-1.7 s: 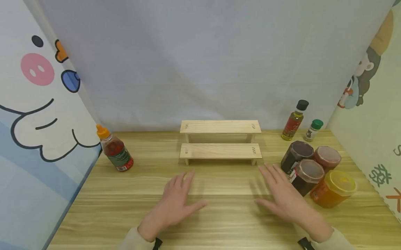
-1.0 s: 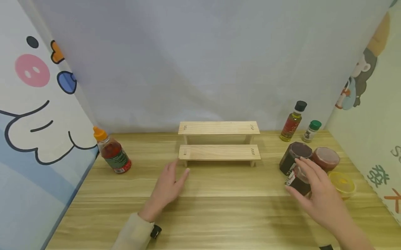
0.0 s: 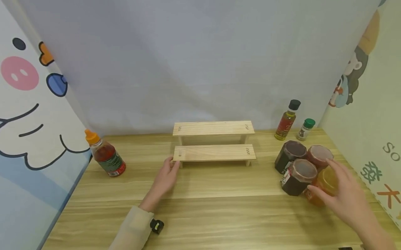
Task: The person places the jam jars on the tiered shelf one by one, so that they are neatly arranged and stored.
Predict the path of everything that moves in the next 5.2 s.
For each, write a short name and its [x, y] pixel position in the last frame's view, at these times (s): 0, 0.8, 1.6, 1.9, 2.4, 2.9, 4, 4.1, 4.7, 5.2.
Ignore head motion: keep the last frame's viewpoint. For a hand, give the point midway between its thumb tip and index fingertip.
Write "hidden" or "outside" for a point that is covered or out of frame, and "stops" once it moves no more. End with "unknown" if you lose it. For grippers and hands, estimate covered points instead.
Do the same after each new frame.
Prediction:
orange jam jar: [324, 187] [324, 187] [324, 187] [326, 187] [325, 187] [325, 187] [332, 183] [333, 182] [339, 175] [326, 169]
right hand: [307, 170] [321, 173] [317, 186] [316, 187] [315, 187] [316, 187] [323, 178] [323, 178] [329, 173] [319, 168]

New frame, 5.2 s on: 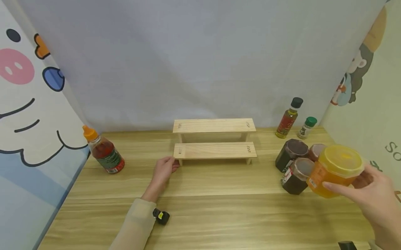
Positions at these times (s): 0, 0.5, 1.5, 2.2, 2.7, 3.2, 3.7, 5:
orange jam jar: [335, 171] [318, 165] [277, 155] [252, 144] [235, 139] [219, 130] [208, 122] [193, 113]
right hand: [321, 167] [306, 162] [268, 152] [245, 141] [229, 137] [214, 129] [203, 121] [188, 113]

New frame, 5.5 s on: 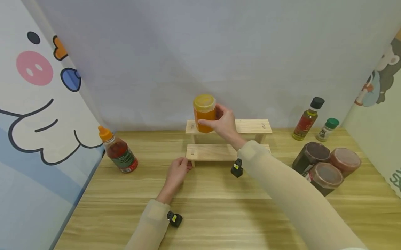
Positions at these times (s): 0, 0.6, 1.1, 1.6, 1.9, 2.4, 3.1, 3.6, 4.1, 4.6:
right hand: [201, 114] [214, 122] [227, 132] [243, 142] [252, 147] [268, 154] [304, 162] [317, 168] [320, 174] [314, 177]

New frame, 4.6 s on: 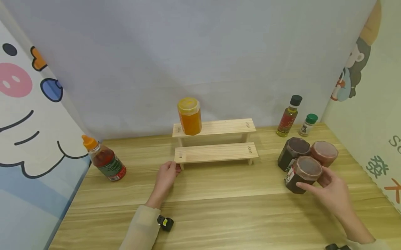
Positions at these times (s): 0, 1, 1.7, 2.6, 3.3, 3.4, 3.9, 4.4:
dark purple jam jar: [303, 174] [303, 174] [298, 174] [276, 149] [255, 126] [253, 124] [246, 121] [240, 114]
right hand: [297, 171] [294, 172] [290, 170] [268, 147] [248, 126] [247, 124] [240, 120] [234, 115]

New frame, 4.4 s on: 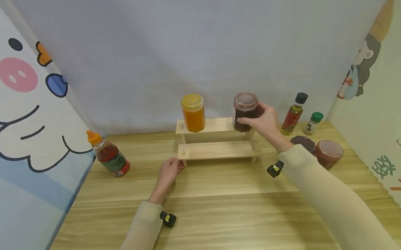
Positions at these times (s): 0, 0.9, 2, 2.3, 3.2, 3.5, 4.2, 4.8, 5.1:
dark purple jam jar: [244, 112] [237, 110] stops
right hand: [238, 113] [231, 111] [240, 114] [247, 117] [265, 134] [275, 139] [307, 142] [325, 147] [322, 151]

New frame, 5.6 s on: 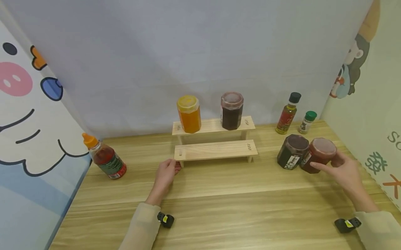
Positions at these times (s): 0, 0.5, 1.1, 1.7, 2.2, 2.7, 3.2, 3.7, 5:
red jam jar: [318, 155] [317, 155] [318, 155] [320, 156] [330, 149] [334, 146] [331, 144] [306, 143] [230, 144]
right hand: [310, 153] [307, 154] [308, 155] [312, 153] [319, 146] [323, 143] [321, 140] [298, 141] [227, 143]

